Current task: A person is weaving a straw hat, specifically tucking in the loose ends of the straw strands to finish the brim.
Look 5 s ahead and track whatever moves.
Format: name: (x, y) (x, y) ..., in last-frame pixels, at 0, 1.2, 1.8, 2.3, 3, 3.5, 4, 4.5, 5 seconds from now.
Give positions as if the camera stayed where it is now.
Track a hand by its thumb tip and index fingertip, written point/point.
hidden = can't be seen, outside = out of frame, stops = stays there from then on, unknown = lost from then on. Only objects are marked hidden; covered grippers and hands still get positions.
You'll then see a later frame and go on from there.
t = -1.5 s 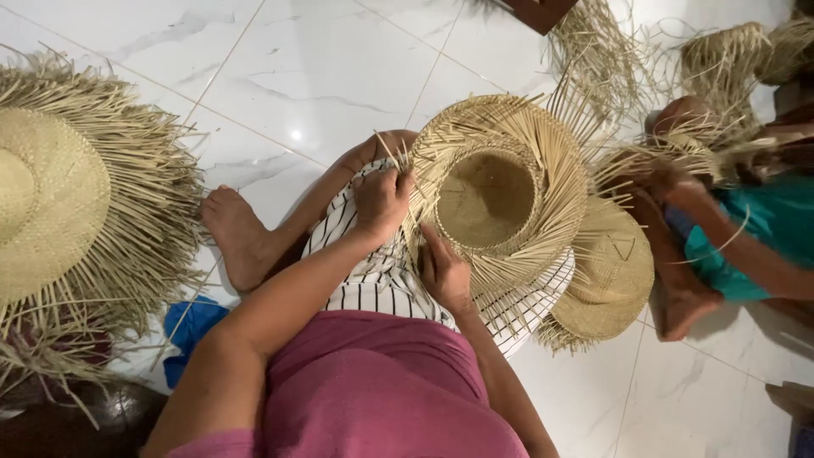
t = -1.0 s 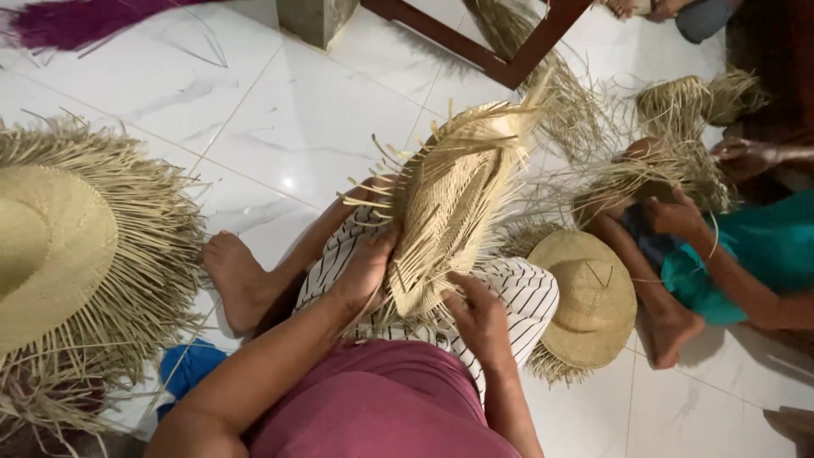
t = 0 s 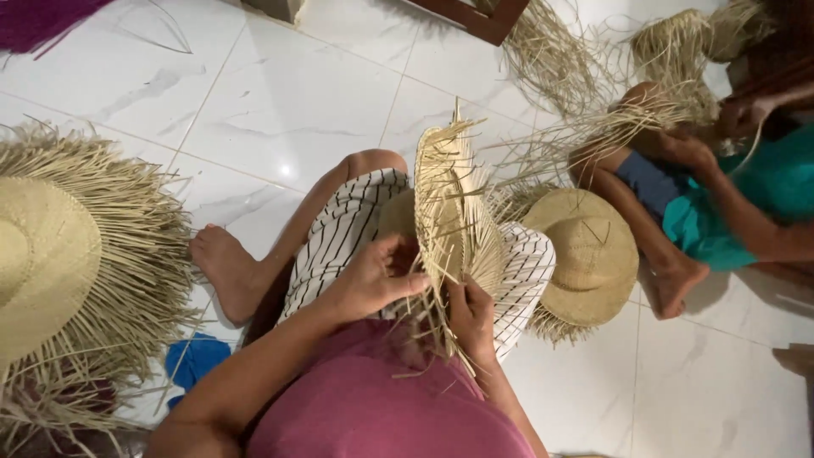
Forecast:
unfinished woven straw hat: (452, 223) (444, 228) (446, 228) (450, 229) (512, 172) (486, 215) (497, 228) (508, 229) (512, 225)
left hand: (433, 290)/(425, 260) (400, 250)/(399, 244) (386, 203)/(379, 251) (400, 201)/(390, 209) (482, 190)/(501, 199) (469, 236)/(480, 235) (461, 211)/(475, 233) (460, 291)/(436, 287) (469, 251)/(449, 237)
right hand: (449, 282)/(436, 292) (435, 284)/(426, 281) (435, 285)/(424, 281) (431, 287)/(422, 285) (506, 229)/(504, 208) (517, 231)/(502, 223) (506, 240)/(510, 235) (490, 245)/(500, 235) (511, 247)/(494, 238)

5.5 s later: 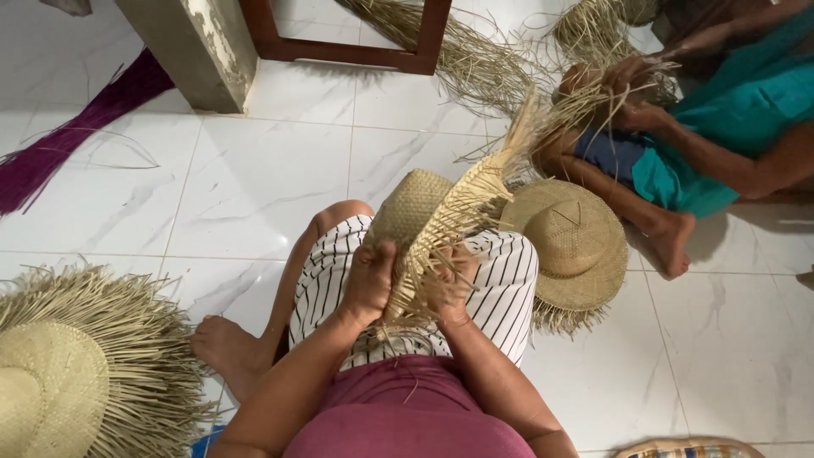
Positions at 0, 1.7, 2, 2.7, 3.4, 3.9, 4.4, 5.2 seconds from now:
unfinished woven straw hat: (439, 226) (442, 204) (440, 201) (439, 200) (438, 192) (489, 149) (476, 149) (329, 211)
left hand: (394, 243)/(400, 270) (427, 268)/(412, 260) (411, 260)/(404, 240) (410, 222)/(400, 217) (357, 150)/(410, 184) (364, 380)/(338, 246) (371, 235)/(350, 186) (353, 269)/(351, 256)
right hand: (463, 248)/(462, 246) (476, 230)/(477, 221) (444, 239)/(451, 237) (443, 238)/(439, 223) (453, 219)/(439, 218) (533, 133)/(514, 144) (523, 147)/(494, 140) (402, 284)/(376, 268)

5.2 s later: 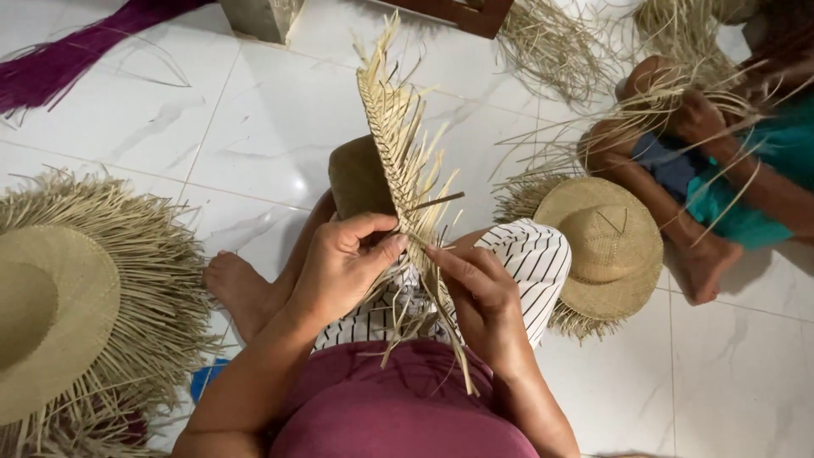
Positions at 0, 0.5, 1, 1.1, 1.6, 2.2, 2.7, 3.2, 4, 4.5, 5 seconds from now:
unfinished woven straw hat: (392, 178) (389, 183) (400, 181) (402, 181) (397, 185) (407, 186) (413, 184) (415, 183) (406, 186) stops
left hand: (404, 246)/(402, 231) (404, 254)/(403, 243) (403, 243)/(405, 251) (408, 241)/(409, 251) (395, 245)/(419, 241) (406, 251)/(426, 247) (385, 233)/(405, 226) (407, 267)/(409, 265) (404, 245)/(399, 237) stops
right hand: (450, 273)/(429, 251) (445, 275)/(419, 258) (437, 274)/(421, 262) (436, 273)/(423, 261) (450, 272)/(424, 257) (437, 263)/(430, 259) (438, 258)/(434, 251) (433, 260)/(432, 251) (424, 263)/(422, 258) stops

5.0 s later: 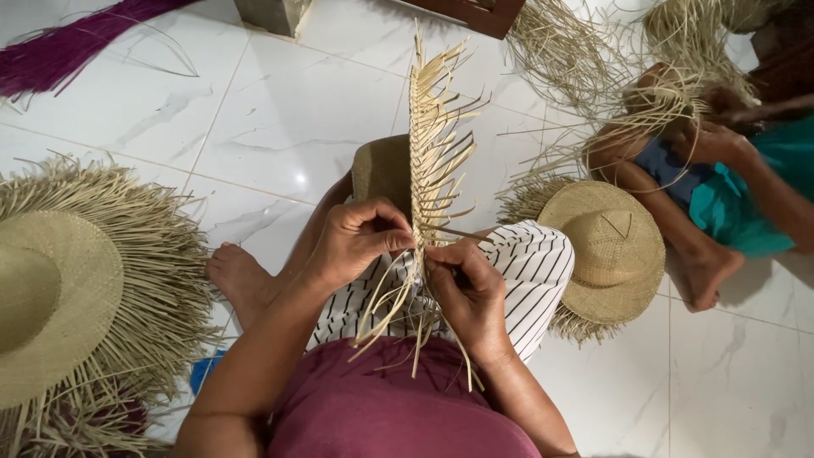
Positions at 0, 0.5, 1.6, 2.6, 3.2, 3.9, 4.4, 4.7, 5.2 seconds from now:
unfinished woven straw hat: (415, 181) (418, 179) (395, 183) (396, 188) (399, 183) stops
left hand: (412, 243)/(404, 233) (396, 229)/(388, 227) (389, 231)/(389, 237) (382, 219)/(383, 234) (406, 246)/(402, 241) (397, 242)/(396, 237) (396, 251)/(405, 241) (394, 254)/(409, 240) (397, 259)/(417, 240)
right hand: (430, 264)/(427, 258) (433, 259)/(423, 242) (450, 285)/(418, 249) (442, 282)/(411, 251) (459, 288)/(446, 275) (445, 274)/(412, 256) (439, 271)/(416, 257) (441, 272)/(417, 259) (428, 271)/(420, 258)

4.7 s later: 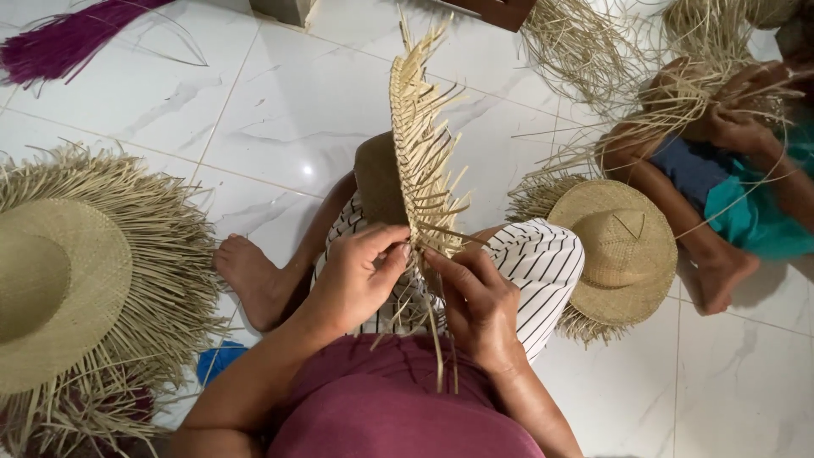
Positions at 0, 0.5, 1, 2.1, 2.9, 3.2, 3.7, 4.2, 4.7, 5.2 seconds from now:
unfinished woven straw hat: (412, 178) (414, 177) (421, 177) (425, 175) (425, 181) (428, 180) (426, 178) (425, 175) (422, 176) (429, 180)
left hand: (402, 249)/(419, 236) (406, 254)/(426, 235) (392, 389)/(407, 380) (417, 249)/(416, 243) (424, 254)/(421, 244) (420, 247)/(419, 239) (420, 246)/(417, 236) (424, 250)/(418, 233) (420, 250)/(412, 222) (401, 224)/(400, 214)
right hand: (450, 269)/(426, 255) (437, 267)/(429, 254) (441, 264)/(440, 259) (440, 265)/(439, 257) (444, 271)/(440, 261) (446, 266)/(442, 258) (446, 267)/(442, 260) (447, 271)/(441, 260) (443, 270)/(437, 257) (452, 264)/(445, 252)

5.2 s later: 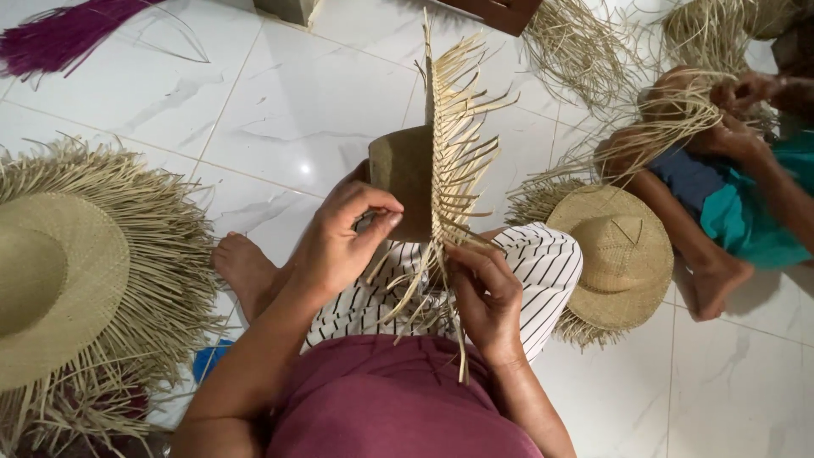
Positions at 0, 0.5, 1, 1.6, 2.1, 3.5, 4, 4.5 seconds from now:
left hand: (402, 224)/(402, 213) (425, 261)/(435, 259) (417, 285)/(427, 277) (395, 225)/(410, 221) (413, 240)/(424, 238) (412, 240)/(411, 235) (413, 242)/(412, 236) (415, 242)/(393, 219)
right hand: (452, 264)/(446, 252) (447, 260)/(445, 254) (446, 253)/(446, 246) (437, 258)/(441, 253) stops

